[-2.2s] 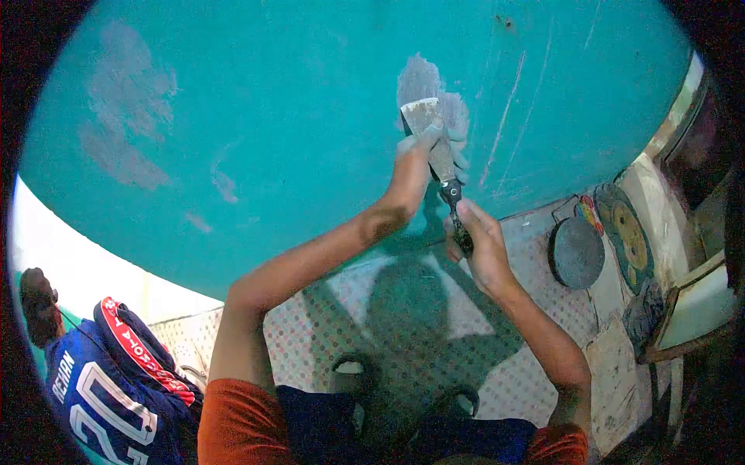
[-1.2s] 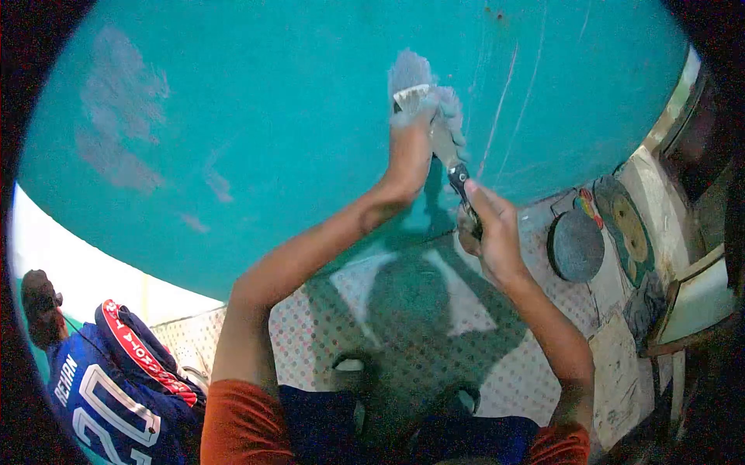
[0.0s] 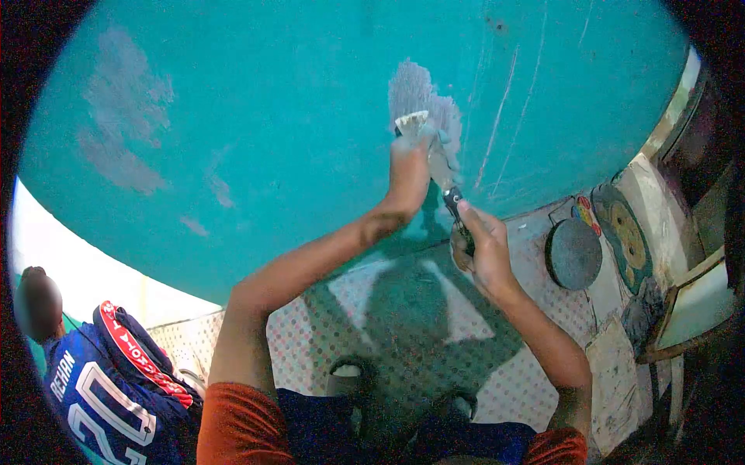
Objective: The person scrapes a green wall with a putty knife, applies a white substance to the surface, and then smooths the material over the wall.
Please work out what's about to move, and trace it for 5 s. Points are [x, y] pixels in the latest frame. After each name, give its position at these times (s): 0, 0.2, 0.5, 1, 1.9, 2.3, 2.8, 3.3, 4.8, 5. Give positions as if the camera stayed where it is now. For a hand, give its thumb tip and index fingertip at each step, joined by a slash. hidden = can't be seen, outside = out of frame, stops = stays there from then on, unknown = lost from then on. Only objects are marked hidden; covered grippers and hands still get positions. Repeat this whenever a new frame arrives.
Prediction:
putty knife with black handle: [443, 178] [449, 166] [446, 162] [458, 172] [450, 172] [465, 164] [448, 194] [434, 231] [456, 185] [449, 193]
left hand: [433, 119]/[444, 131] [435, 111]/[447, 123] [433, 108]/[449, 120] [452, 112]/[463, 124] [450, 114]/[459, 125] [464, 108]/[472, 122] [447, 138]/[450, 153] [443, 204]/[429, 191] [433, 124]/[451, 138] [433, 134]/[448, 149]
right hand: [465, 205]/[447, 219] [471, 192]/[462, 221] [459, 194]/[461, 181] [464, 206]/[472, 192] [450, 201]/[460, 189] [462, 196]/[472, 185] [444, 225]/[456, 213] [438, 259]/[440, 262] [472, 224]/[478, 201] [460, 235]/[468, 208]

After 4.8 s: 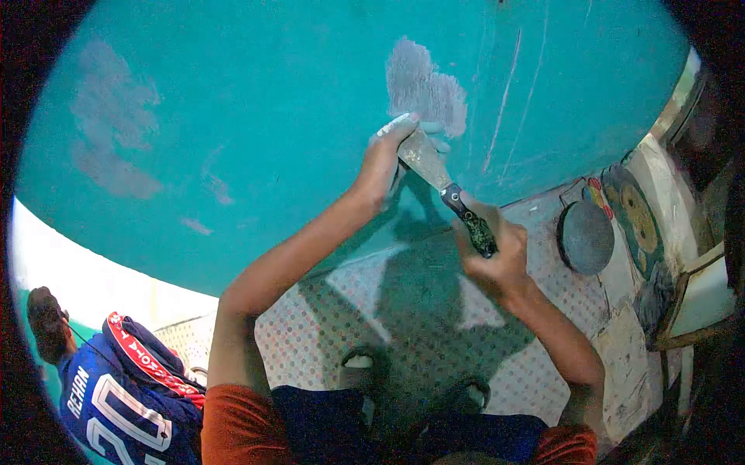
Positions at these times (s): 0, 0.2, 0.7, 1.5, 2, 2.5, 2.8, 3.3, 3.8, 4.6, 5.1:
putty knife with black handle: [443, 184] [436, 193] [423, 201] [426, 184] [437, 201] [435, 196] [429, 196] [420, 190] [415, 189] [380, 191] [380, 199]
left hand: [413, 116]/[437, 129] [414, 126]/[434, 141] [420, 138]/[435, 156] [417, 117]/[428, 141] [420, 148]/[429, 158] [408, 143]/[418, 148] [401, 140]/[412, 156] [391, 135]/[401, 155] [383, 136]/[392, 150] [354, 132]/[368, 145] [356, 140]/[375, 153]
right hand: [462, 228]/[469, 202] [450, 239]/[459, 209] [429, 244]/[440, 223] [428, 233]/[447, 210] [452, 242]/[446, 250] [450, 227]/[443, 233] [441, 226]/[437, 236] [428, 233]/[432, 214] [424, 221]/[426, 205] [390, 217]/[392, 206] [393, 233]/[395, 213]

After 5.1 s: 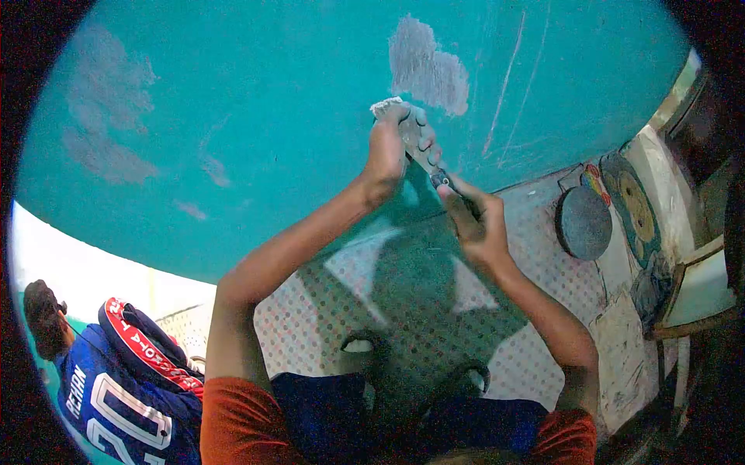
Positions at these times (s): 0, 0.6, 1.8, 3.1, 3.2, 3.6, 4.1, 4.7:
putty knife with black handle: [428, 166] [416, 176] [413, 182] [426, 171] [423, 172] [409, 189] [419, 189] [413, 191]
left hand: [407, 107]/[425, 121] [399, 112]/[428, 128] [421, 110]/[436, 133] [432, 98]/[444, 124] [427, 104]/[439, 129] [413, 136]/[420, 160] [424, 124]/[443, 142] [418, 109]/[442, 129]
right hand: [441, 200]/[440, 182] [426, 208]/[423, 195] [412, 211]/[423, 194] [423, 202]/[434, 185] [422, 204]/[433, 188] [401, 226]/[417, 206] [423, 220]/[424, 206] [411, 220]/[425, 198]

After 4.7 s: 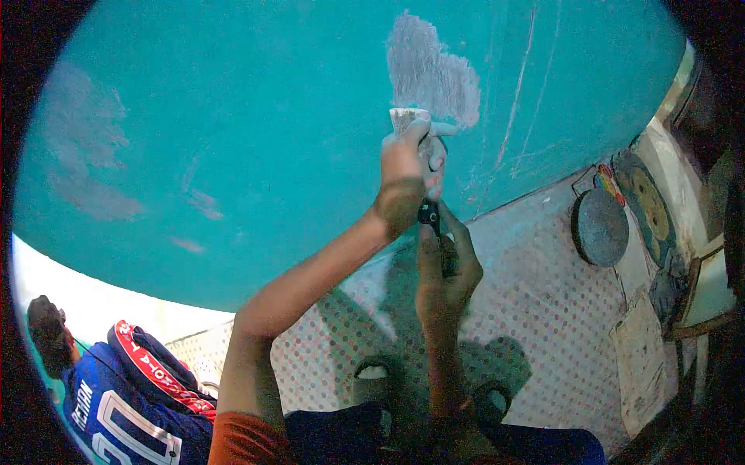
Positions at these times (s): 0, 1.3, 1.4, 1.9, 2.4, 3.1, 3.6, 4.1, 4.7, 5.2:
putty knife with black handle: [427, 200] [438, 199] [442, 198] [446, 192] [439, 176] [433, 199] [442, 180] [437, 188] [438, 192] [437, 197]
left hand: [425, 114]/[451, 134] [440, 118]/[460, 138] [442, 116]/[463, 136] [445, 114]/[451, 137] [441, 102]/[453, 130] [436, 119]/[447, 145] [442, 91]/[454, 119] [430, 106]/[445, 128] [437, 116]/[451, 134] [447, 147]/[443, 130]
right hand: [427, 230]/[440, 207] [436, 225]/[448, 208] [441, 223]/[452, 207] [447, 220]/[454, 210] [435, 206]/[447, 194] [432, 223]/[443, 208] [436, 207]/[450, 192] [438, 213]/[451, 196] [437, 218]/[449, 203] [439, 227]/[449, 212]

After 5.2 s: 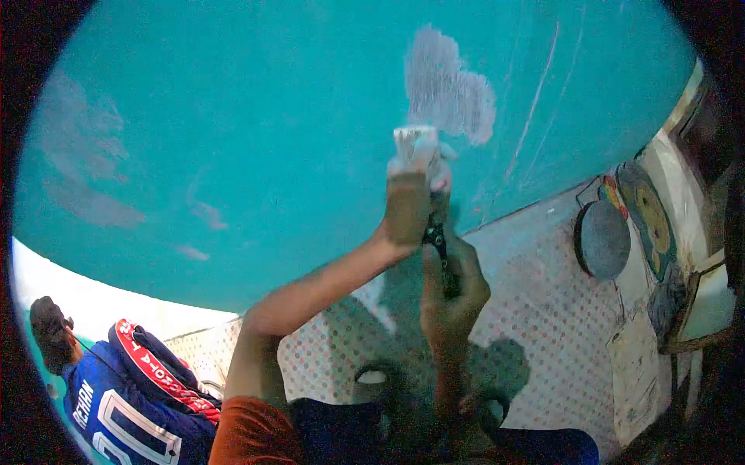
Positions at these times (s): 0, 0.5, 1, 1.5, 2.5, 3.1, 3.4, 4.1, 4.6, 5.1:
putty knife with black handle: [433, 219] [429, 213] [429, 228] [430, 225] [422, 215] [427, 219] [421, 219] [420, 218] [428, 219] [413, 217]
left hand: [446, 166]/[443, 147] [434, 137]/[438, 151] [425, 158]/[439, 179] [434, 184]/[439, 203] [421, 139]/[446, 156] [427, 125]/[431, 157] [422, 124]/[427, 155] [429, 129]/[443, 150] [435, 135]/[450, 153] [406, 151]/[420, 159]
right hand: [434, 250]/[445, 235] [426, 246]/[440, 228] [426, 260]/[439, 257] [425, 267]/[419, 271] [422, 249]/[437, 228] [430, 247]/[443, 227] [423, 246]/[434, 232] [418, 240]/[431, 223] [426, 240]/[438, 226] [428, 246]/[421, 257]

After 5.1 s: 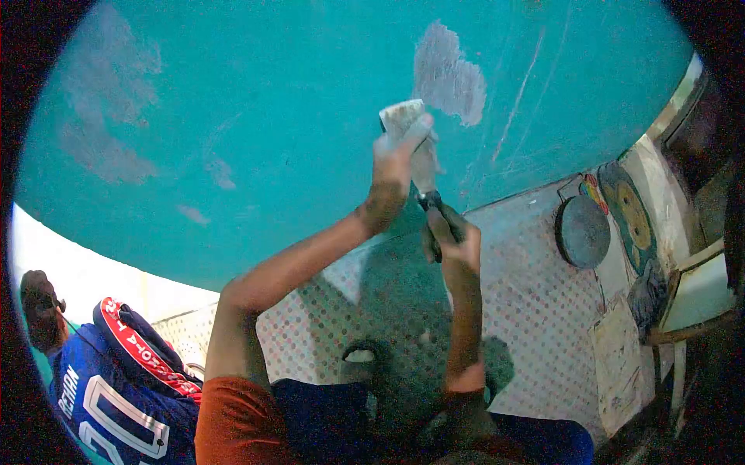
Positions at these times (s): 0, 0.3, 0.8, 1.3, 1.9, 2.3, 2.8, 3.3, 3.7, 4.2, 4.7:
putty knife with black handle: [424, 183] [411, 178] [430, 183] [447, 173] [443, 170] [452, 157] [436, 159] [445, 203] [481, 219] [547, 254] [498, 240]
left hand: [424, 122]/[433, 131] [416, 106]/[428, 124] [429, 106]/[439, 127] [428, 99]/[440, 121] [420, 98]/[430, 120] [430, 76]/[442, 99] [433, 79]/[441, 101] [536, 172]/[513, 171] [475, 184]/[473, 196] [508, 266]/[511, 253] [488, 245]/[508, 216]
right hand: [435, 211]/[426, 223] [425, 191]/[417, 224] [441, 194]/[434, 230] [459, 185]/[467, 220] [454, 184]/[456, 217] [462, 169]/[465, 202] [435, 175]/[437, 180] [434, 209]/[437, 206] [464, 233]/[465, 236] [536, 264]/[546, 270] [496, 242]/[490, 246]

